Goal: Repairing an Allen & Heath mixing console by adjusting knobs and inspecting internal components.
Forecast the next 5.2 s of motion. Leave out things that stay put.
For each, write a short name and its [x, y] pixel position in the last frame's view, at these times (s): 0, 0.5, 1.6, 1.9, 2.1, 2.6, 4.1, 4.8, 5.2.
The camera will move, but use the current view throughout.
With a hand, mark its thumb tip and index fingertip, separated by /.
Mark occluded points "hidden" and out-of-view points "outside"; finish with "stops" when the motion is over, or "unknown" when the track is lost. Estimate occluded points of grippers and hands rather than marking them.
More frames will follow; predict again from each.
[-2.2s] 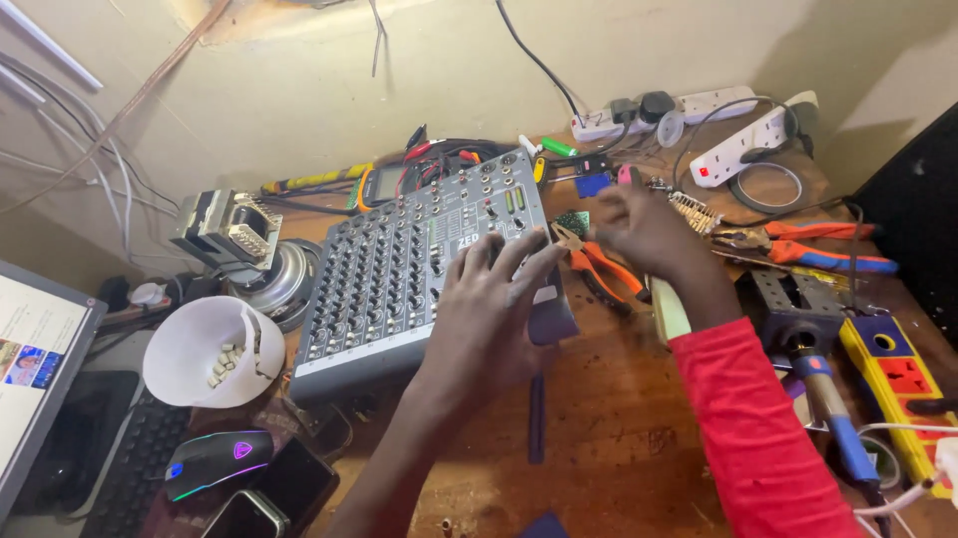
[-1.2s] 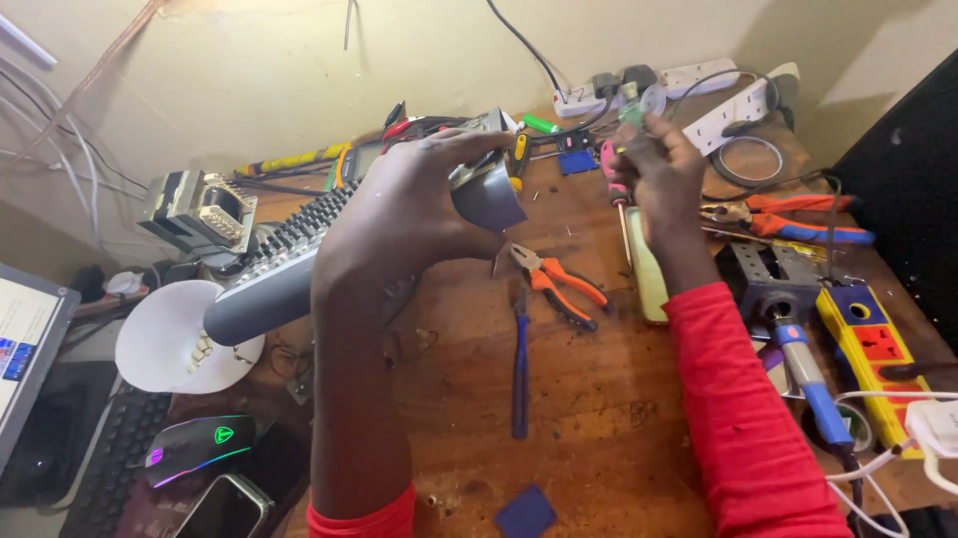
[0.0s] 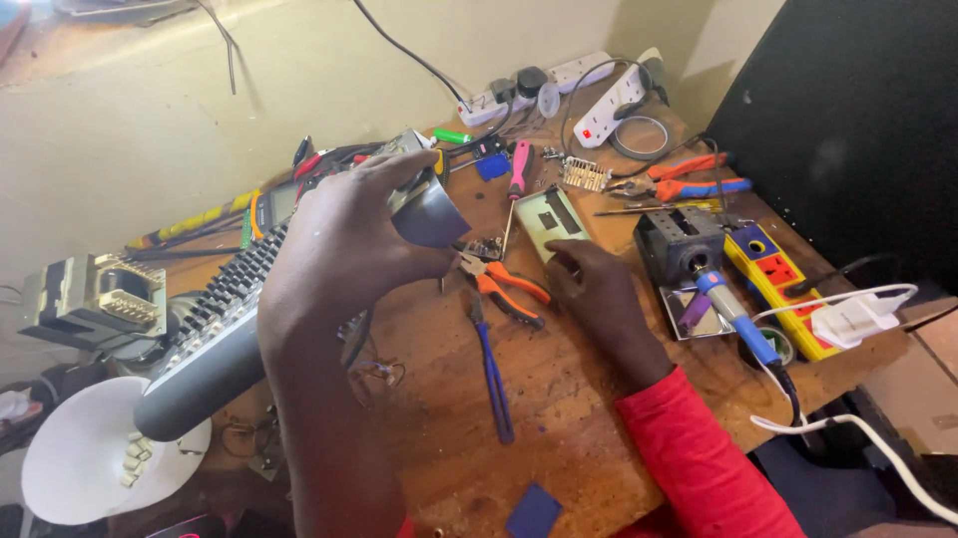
gray Allen & Heath mixing console: [284, 284] [281, 284] [258, 281] [262, 272] [271, 273] [307, 288] [365, 292] stops
small metal jack nut: [439, 532] [439, 532] [439, 532] [439, 532] hidden hidden [590, 194] [567, 198] [555, 201]
small dark ring washer: hidden hidden hidden [607, 285] [607, 285] [607, 285] [607, 285] [572, 238] [548, 205]
left hand: [443, 271]/[441, 155] [441, 270]/[440, 152] [426, 214]/[388, 135] [418, 212]/[392, 140] [426, 221]/[401, 144] [443, 252]/[439, 203] [567, 297]/[536, 264] [610, 285]/[614, 276] [552, 212]/[547, 198]
right hand: [556, 270]/[548, 247] [561, 305]/[556, 291] [577, 292]/[568, 290] [455, 457]/[454, 454] outside/[436, 536] outside [602, 202]/[587, 190] [600, 181]/[599, 166] [562, 201]/[565, 184]

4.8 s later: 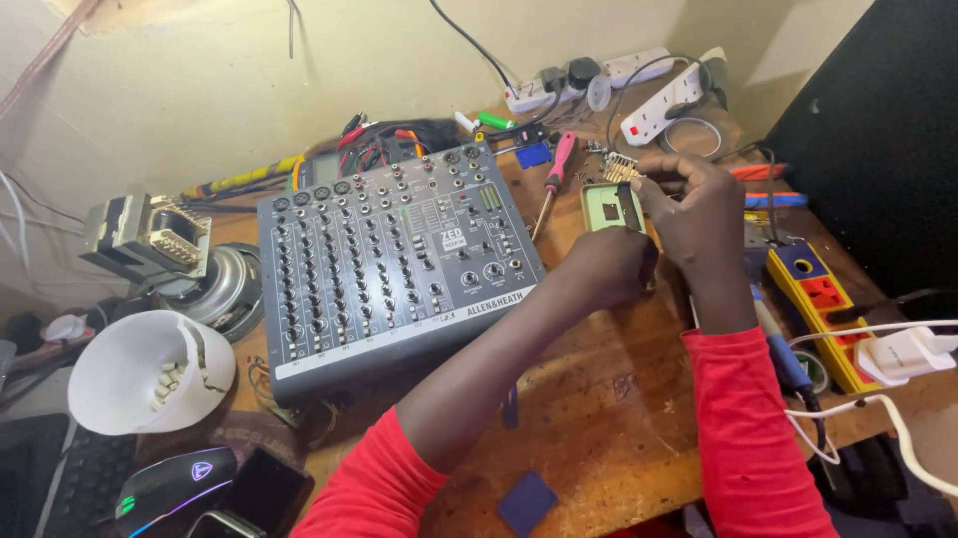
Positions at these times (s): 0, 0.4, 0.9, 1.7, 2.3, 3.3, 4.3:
small metal jack nut: [603, 191] [590, 192] [399, 137] [239, 155] [253, 173] hidden hidden
small dark ring washer: [603, 232] [581, 194] hidden hidden [244, 175] hidden hidden
left hand: [638, 287]/[643, 278] [586, 203]/[583, 188] [407, 138]/[401, 119] [243, 160]/[236, 147] [257, 171]/[261, 168] [234, 236]/[245, 202] [234, 231]/[248, 202]
right hand: [641, 177]/[642, 161] [598, 193]/[603, 176] [403, 123]/[403, 114] [245, 153]/[245, 146] [255, 167]/[258, 170] [268, 222]/[268, 220] [251, 223]/[276, 218]

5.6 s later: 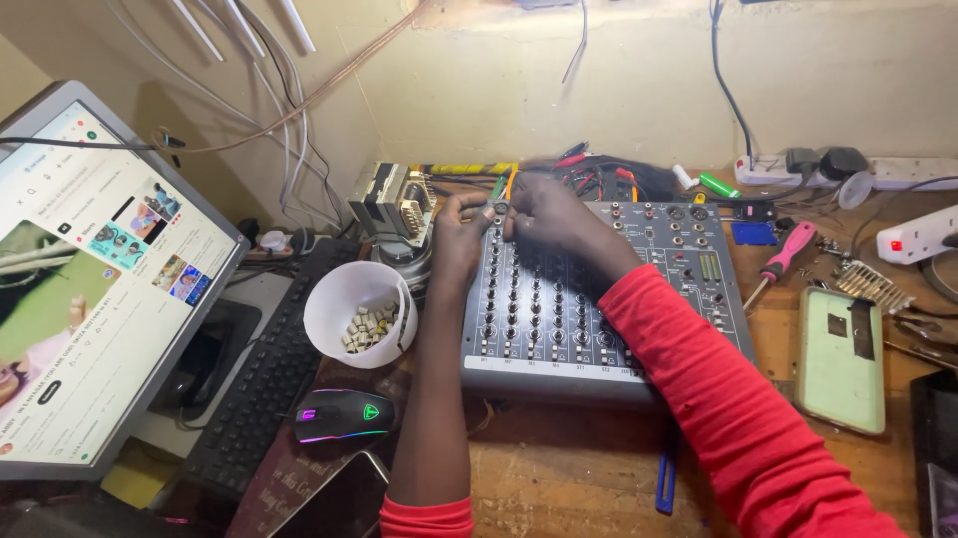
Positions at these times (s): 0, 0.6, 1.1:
left hand: [491, 211]/[482, 198] [502, 216]/[490, 199] [504, 218]/[494, 222]
right hand: [518, 224]/[508, 227] [520, 214]/[510, 215] [553, 188]/[545, 175]

